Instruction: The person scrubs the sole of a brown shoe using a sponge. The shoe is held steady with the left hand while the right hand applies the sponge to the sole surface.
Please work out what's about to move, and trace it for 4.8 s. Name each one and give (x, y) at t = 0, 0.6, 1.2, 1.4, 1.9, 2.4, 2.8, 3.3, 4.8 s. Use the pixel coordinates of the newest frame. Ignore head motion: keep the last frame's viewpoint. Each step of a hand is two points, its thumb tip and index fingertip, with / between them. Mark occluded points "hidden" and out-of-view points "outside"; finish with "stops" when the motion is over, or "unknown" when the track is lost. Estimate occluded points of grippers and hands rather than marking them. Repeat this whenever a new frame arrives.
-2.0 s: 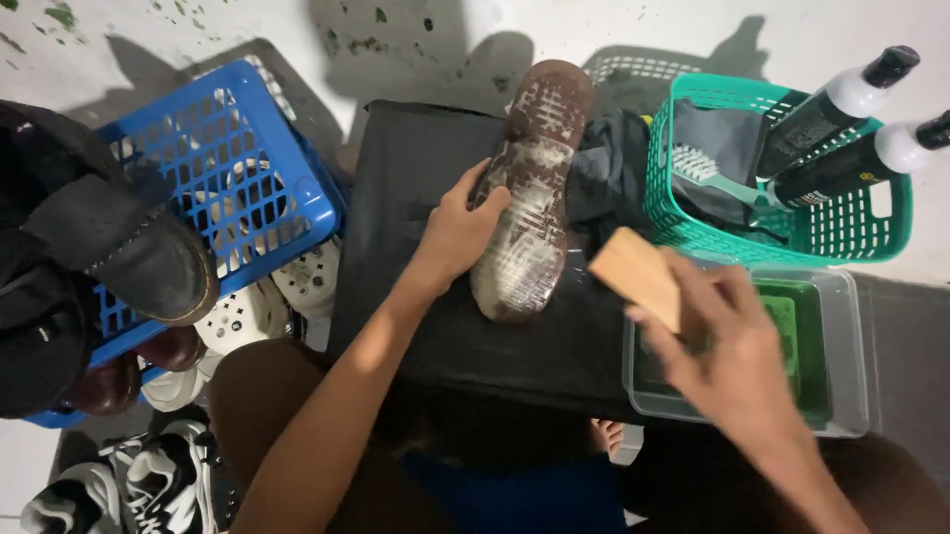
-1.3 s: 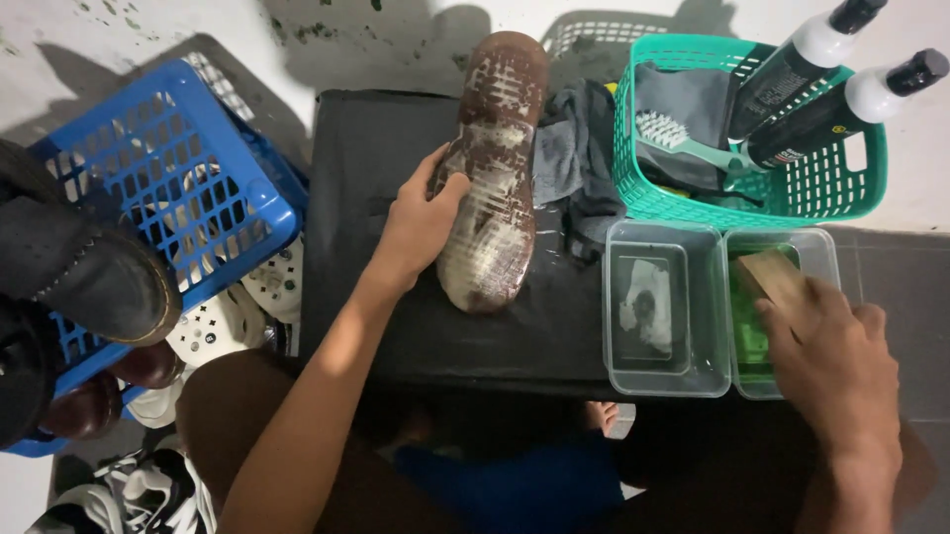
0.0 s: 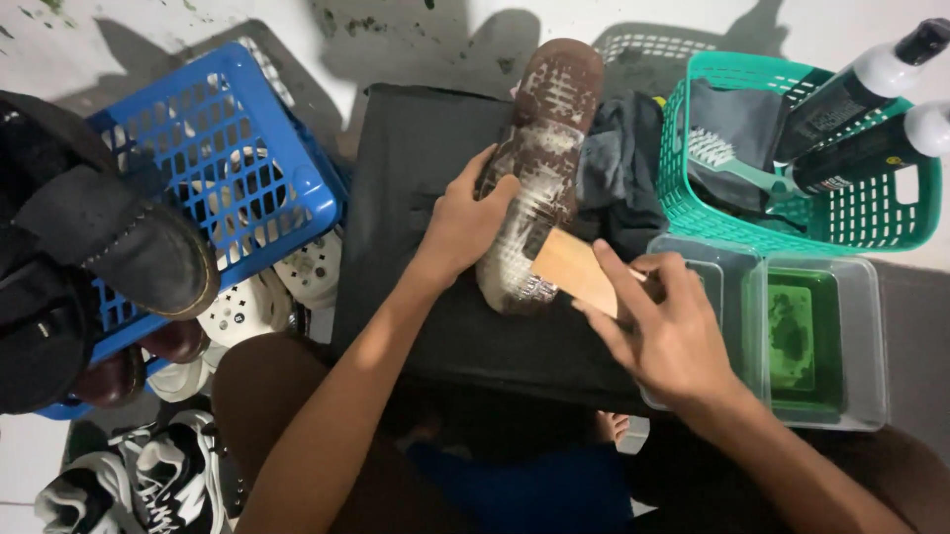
wooden scrub brush: (582, 273) (558, 295) (542, 319) (538, 331) (564, 304) (551, 335) (557, 321) (566, 307) (576, 303)
right hand: (590, 304)/(598, 249) (573, 329)/(575, 275) (552, 352)/(557, 296) (557, 366)/(550, 309) (583, 336)/(579, 283) (565, 350)/(548, 309) (581, 347)/(568, 302) (584, 342)/(581, 287) (597, 346)/(595, 277)

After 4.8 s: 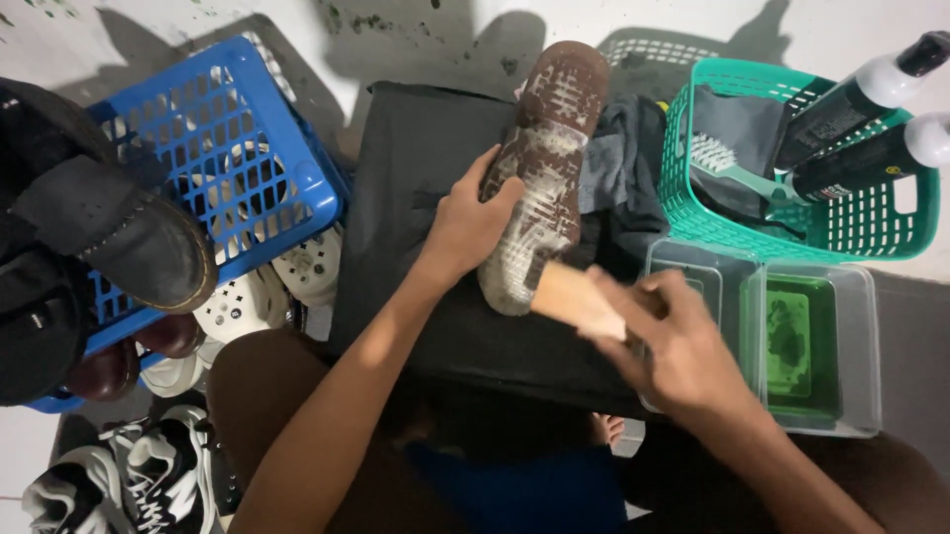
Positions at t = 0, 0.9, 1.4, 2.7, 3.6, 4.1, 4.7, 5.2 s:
wooden scrub brush: (579, 301) (577, 303) (588, 289) (570, 328) (583, 312) (594, 298) (565, 329) (591, 299)
right hand: (599, 345)/(598, 276) (592, 344)/(585, 273) (603, 331)/(606, 259) (583, 362)/(562, 304) (604, 355)/(594, 283) (616, 339)/(609, 270) (583, 363)/(563, 305) (611, 344)/(607, 274)

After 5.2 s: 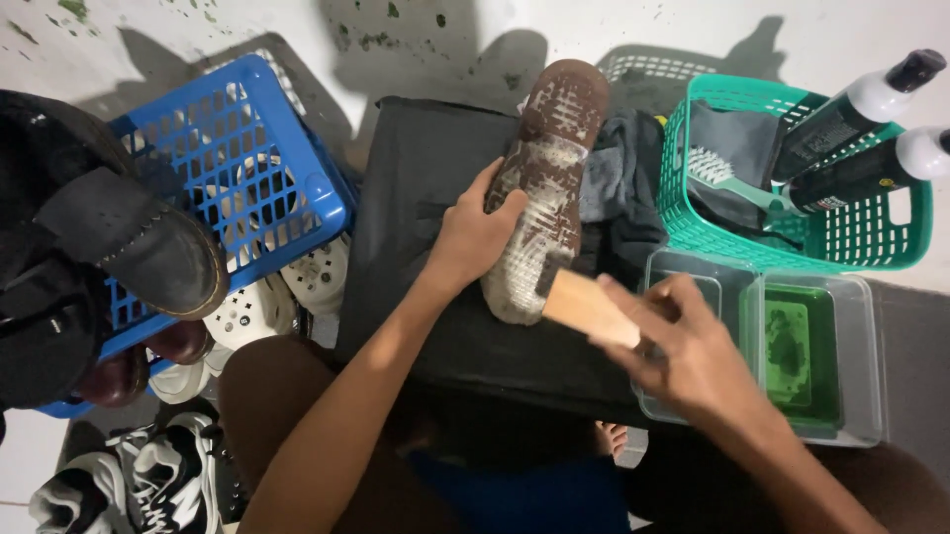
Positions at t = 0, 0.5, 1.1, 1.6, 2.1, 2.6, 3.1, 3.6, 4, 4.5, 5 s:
brown-soled shoe: (545, 193) (545, 195) (543, 194) (540, 195) (538, 202) (539, 209) (540, 218) stops
wooden scrub brush: (591, 309) (586, 326) (594, 323) (591, 323) (581, 317) (564, 329) (572, 320) (588, 295) (574, 311) (594, 277) (573, 306)
left hand: (522, 191)/(503, 162) (521, 191)/(503, 161) (522, 194)/(502, 161) (519, 191)/(502, 161) (524, 195)/(507, 168) (526, 202)/(509, 175) (526, 208)/(512, 176) (529, 209)/(515, 174) stops
right hand: (610, 353)/(606, 284) (607, 369)/(593, 300) (612, 360)/(598, 295) (604, 359)/(603, 295) (596, 351)/(586, 298) (585, 357)/(574, 312) (587, 353)/(579, 294) (594, 333)/(600, 273) (590, 347)/(584, 292) (601, 312)/(609, 251) (575, 336)/(576, 283)

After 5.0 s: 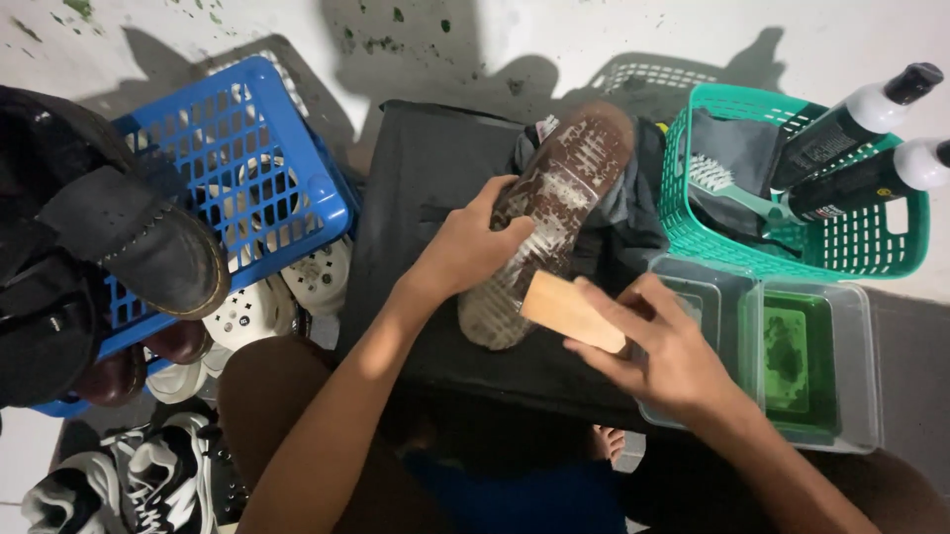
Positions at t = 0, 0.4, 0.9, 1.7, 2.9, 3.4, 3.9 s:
wooden scrub brush: (574, 313) (583, 296) (595, 278) (600, 265) (578, 283) (562, 295) (576, 277)
right hand: (576, 343)/(577, 290) (592, 334)/(591, 275) (602, 317)/(613, 259) (603, 301)/(621, 244) (580, 325)/(596, 263) (560, 333)/(579, 276) (579, 311)/(600, 254)

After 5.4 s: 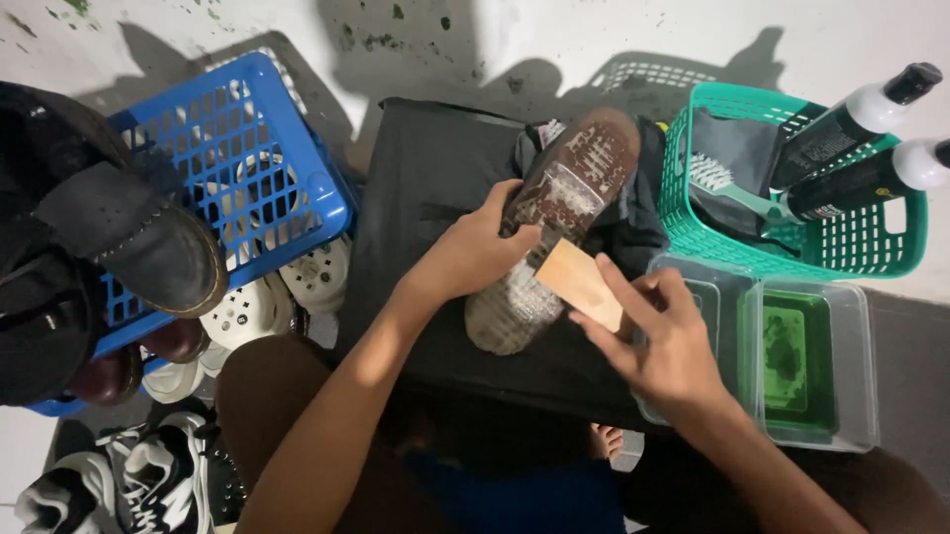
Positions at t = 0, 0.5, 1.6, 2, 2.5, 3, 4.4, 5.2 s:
wooden scrub brush: (580, 285) (562, 313) (600, 272) (585, 296) (603, 278) (587, 299) (575, 312) (585, 293)
right hand: (588, 318)/(597, 265) (565, 344)/(564, 287) (601, 309)/(617, 251) (591, 328)/(595, 269) (611, 319)/(621, 258) (592, 332)/(596, 277) (587, 349)/(584, 292) (591, 327)/(594, 272)

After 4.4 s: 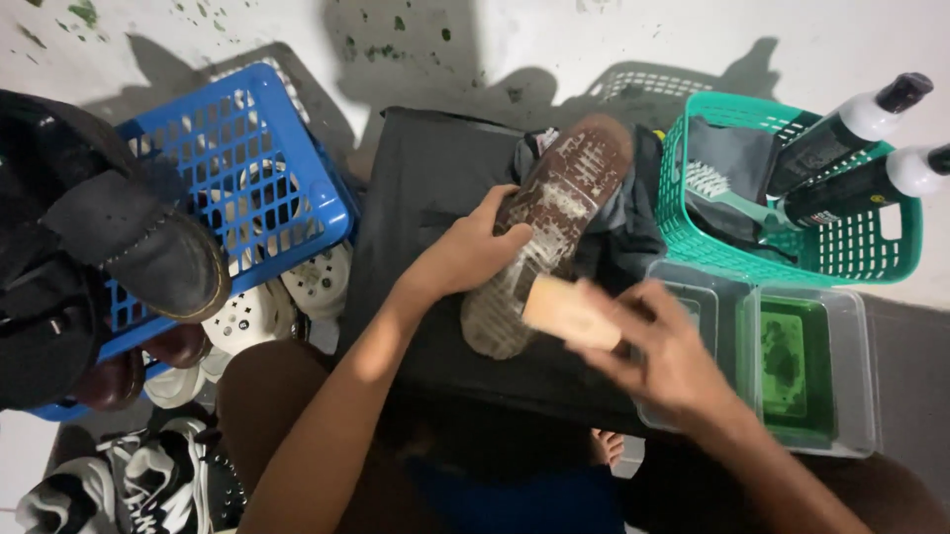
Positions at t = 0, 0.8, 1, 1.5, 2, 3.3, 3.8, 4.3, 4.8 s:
wooden scrub brush: (572, 313) (582, 294) (561, 327) (580, 298) (596, 280) (582, 304) (575, 309) (584, 307) (575, 322)
right hand: (584, 349)/(580, 293) (588, 327)/(590, 273) (565, 356)/(561, 303) (589, 336)/(592, 279) (603, 317)/(615, 258) (589, 343)/(592, 282) (589, 348)/(585, 291) (592, 344)/(591, 287) (585, 366)/(580, 307)

